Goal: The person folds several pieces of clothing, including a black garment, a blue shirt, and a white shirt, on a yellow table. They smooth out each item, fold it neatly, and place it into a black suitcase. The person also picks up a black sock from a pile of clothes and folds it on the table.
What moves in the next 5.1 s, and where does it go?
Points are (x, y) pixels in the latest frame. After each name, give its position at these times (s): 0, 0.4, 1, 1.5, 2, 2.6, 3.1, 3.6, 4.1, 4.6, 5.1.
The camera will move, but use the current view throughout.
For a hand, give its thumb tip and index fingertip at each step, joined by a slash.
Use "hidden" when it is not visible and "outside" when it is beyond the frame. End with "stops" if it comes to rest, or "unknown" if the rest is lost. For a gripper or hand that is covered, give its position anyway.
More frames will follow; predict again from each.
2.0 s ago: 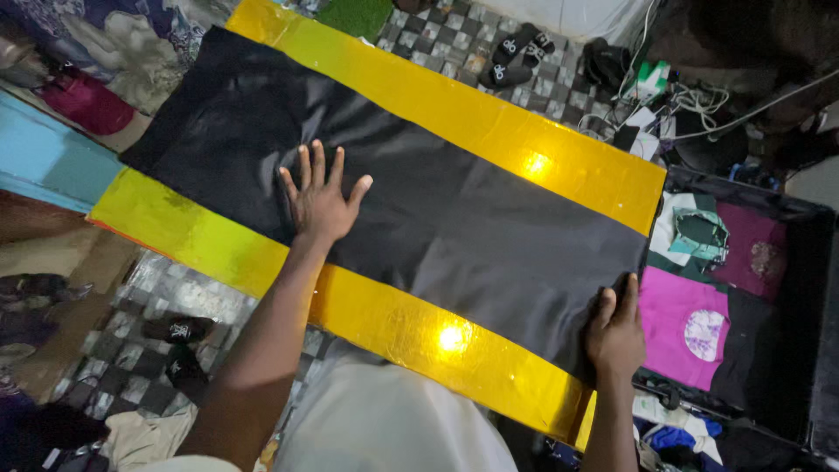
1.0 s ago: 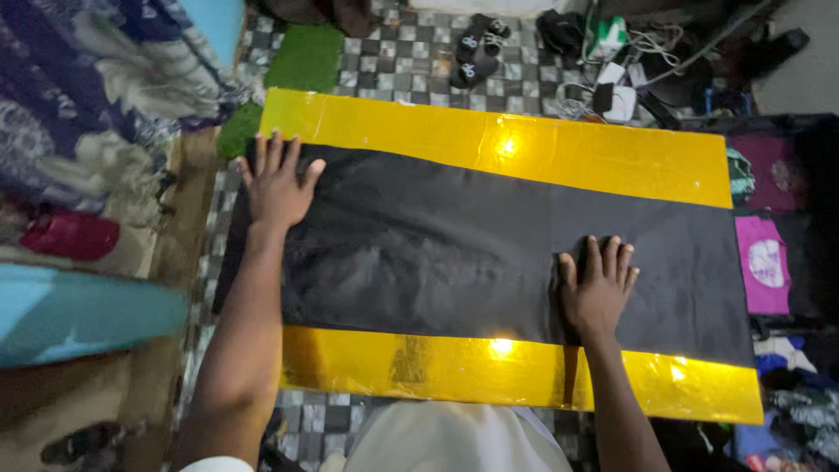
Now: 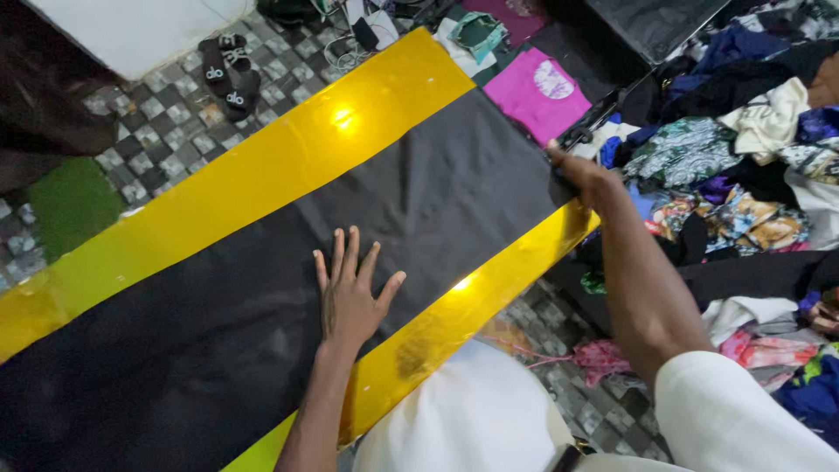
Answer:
black satin garment: (282, 282) (311, 291) (360, 283) (363, 291) (338, 279) (332, 291) (214, 368) (185, 393) (222, 350) (244, 330) (274, 299)
left hand: (401, 276)/(376, 246) (501, 266)/(487, 240) (512, 243)/(510, 241) (520, 255)/(517, 252) (514, 264)/(490, 214) (417, 229)/(422, 206) (200, 349)/(204, 326) outside/(44, 450) (109, 425)/(85, 400) (136, 409)/(103, 395) (193, 366)/(161, 344)
right hand: (550, 145)/(547, 170) (544, 179)/(536, 175) (571, 184)/(568, 180) (584, 198)/(578, 190) (551, 188)/(530, 200) (539, 145)/(554, 93) (329, 361)/(312, 339) (297, 334)/(294, 310) (325, 279)/(330, 250) (334, 248)/(339, 216) (338, 227)/(348, 190)

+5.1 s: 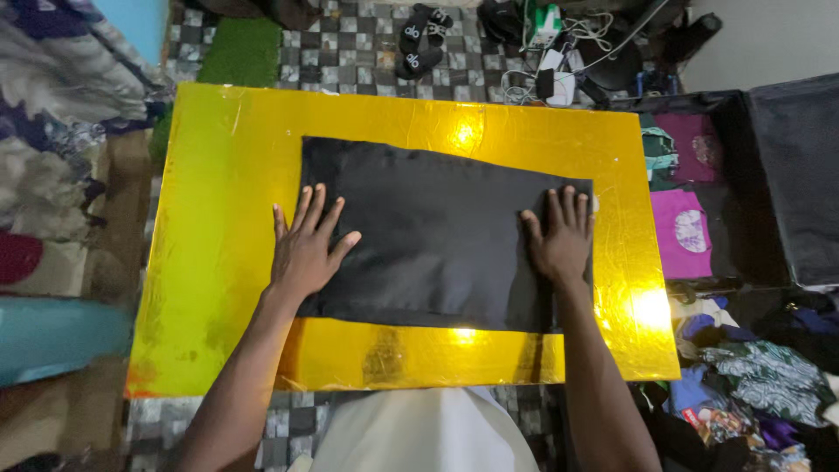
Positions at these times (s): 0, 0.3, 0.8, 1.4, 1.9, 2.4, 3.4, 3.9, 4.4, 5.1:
black satin garment: (443, 239) (443, 239) (449, 233) (477, 241) (386, 222) (382, 227) (551, 304) (676, 346) (684, 351) outside
left hand: (355, 236)/(338, 199) (403, 251)/(394, 216) (448, 253)/(432, 223) (438, 211)/(462, 201) (328, 228)/(318, 184) (343, 230)/(323, 199) (495, 340)/(447, 279) (588, 294)/(558, 257) (585, 293)/(562, 262) (739, 287)/(754, 246)
right hand: (527, 215)/(554, 191) (538, 245)/(549, 224) (574, 266)/(602, 251) (575, 239)/(570, 197) (368, 265)/(363, 234) (409, 202)/(438, 167) (576, 355)/(591, 347) (671, 374)/(683, 361) (689, 385)/(685, 365) outside

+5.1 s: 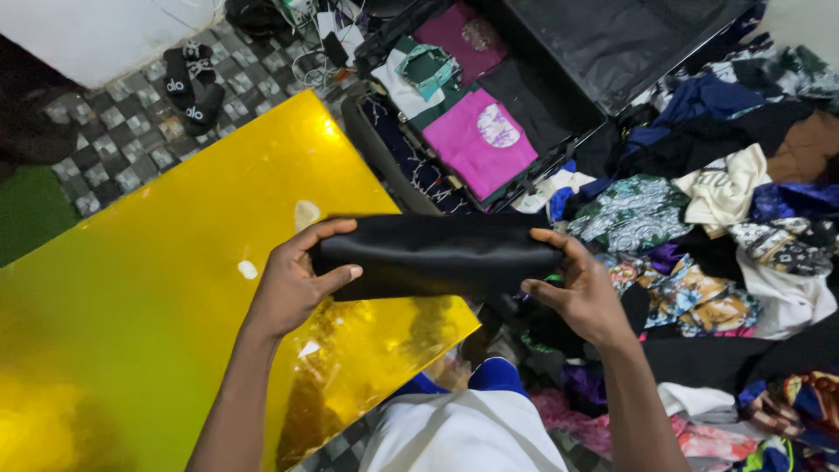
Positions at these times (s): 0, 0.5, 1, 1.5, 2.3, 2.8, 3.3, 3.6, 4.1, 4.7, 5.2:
black satin garment: (439, 256) (531, 172) (568, 141) (501, 108) (499, 96) (501, 85) (507, 76) stops
blue long-sleeved shirt: (695, 105) (695, 105) (695, 105) (695, 105) (695, 105) (695, 105) (695, 105) (695, 105) (695, 105) (695, 105) (700, 82)
left hand: (360, 273)/(356, 226) (451, 185)/(436, 163) (494, 90)/(496, 97) (448, 80)/(454, 70) (472, 62)/(476, 44) (487, 86)/(497, 48) (480, 82)/(496, 55) (492, 71)/(490, 60) (580, 46)/(580, 57) (619, 96)/(616, 103) (638, 119)/(634, 124)
right hand: (525, 286)/(533, 237) (621, 189)/(633, 165) (659, 144)/(651, 138) (548, 135)/(571, 112) (527, 124)/(540, 121) (505, 125)/(522, 94) (503, 119)/(505, 95) (537, 129)/(541, 116) (676, 132)/(672, 128) (738, 136)/(732, 133) (707, 148)/(699, 147)

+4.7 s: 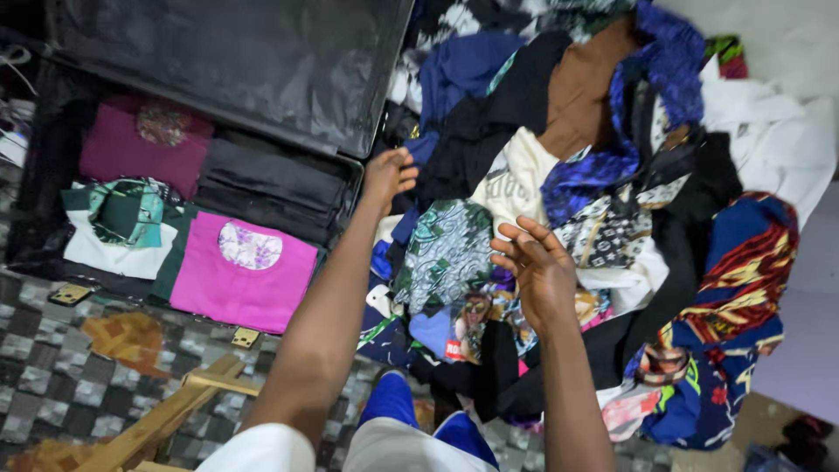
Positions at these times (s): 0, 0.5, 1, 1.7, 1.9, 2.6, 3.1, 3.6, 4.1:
blue long-sleeved shirt: (459, 76) (475, 62) (447, 178) outside outside outside outside outside outside
left hand: (402, 154)/(407, 152) (441, 144)/(441, 152) (471, 319)/(463, 314) outside outside outside outside outside outside
right hand: (524, 239)/(519, 222) (504, 250)/(500, 236) (492, 250)/(475, 257) outside outside outside outside outside outside

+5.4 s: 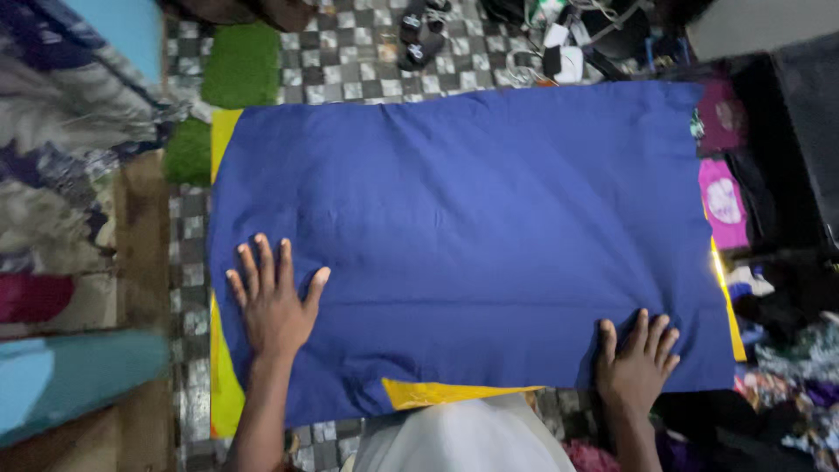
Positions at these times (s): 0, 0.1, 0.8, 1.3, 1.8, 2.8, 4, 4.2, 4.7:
blue long-sleeved shirt: (465, 243) (453, 249) (453, 249) (453, 249) (453, 249) (453, 249) (432, 221) (432, 214) (434, 233)
left hand: (323, 274)/(282, 242) (323, 282)/(282, 248) (318, 290)/(276, 266) (321, 168)/(282, 147) (348, 253)/(308, 229) (261, 438)/(261, 418) (224, 287)/(213, 278) (268, 294)/(246, 286) (274, 281)/(208, 272)
right hand: (604, 326)/(647, 313) (604, 335)/(648, 327) (605, 133)/(639, 113) (581, 109)/(612, 89) (611, 242)/(633, 215) (654, 407)/(678, 381) (686, 259)/(693, 251) (691, 248)/(695, 243) (683, 250)/(699, 242)

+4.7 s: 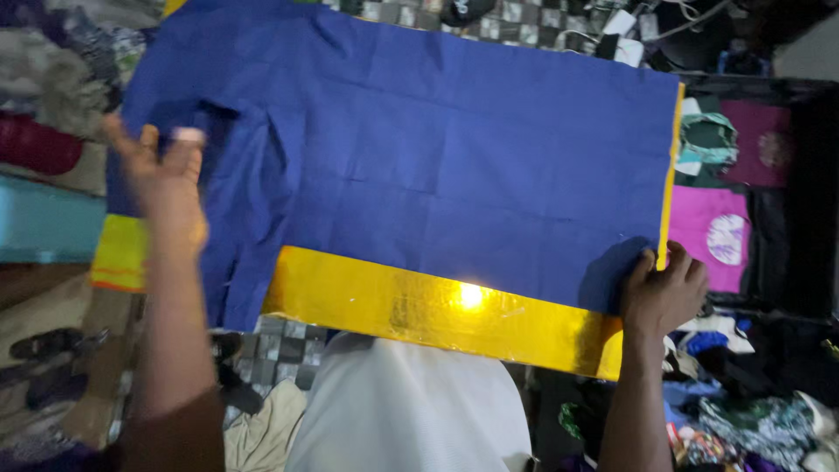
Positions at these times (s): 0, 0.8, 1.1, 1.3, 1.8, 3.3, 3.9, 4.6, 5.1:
blue long-sleeved shirt: (406, 164) (389, 159) (392, 134) (383, 142) (386, 149) (391, 143) (409, 146) (361, 147) (373, 143)
left hand: (188, 144)/(119, 112) (249, 197)/(201, 162) (237, 181)/(254, 182) (184, 159)/(182, 152) (130, 178)/(122, 164) (154, 176)/(150, 163) (230, 151)/(228, 132) (182, 160)/(255, 159) (103, 148)/(129, 136)
right hand: (649, 249)/(670, 246) (569, 231)/(612, 224) (355, 231)/(367, 196) (262, 266)/(287, 202) (274, 243)/(287, 235) (489, 217)/(503, 184) (498, 222)/(520, 195) (299, 199)/(325, 156) (307, 210)/(325, 194)

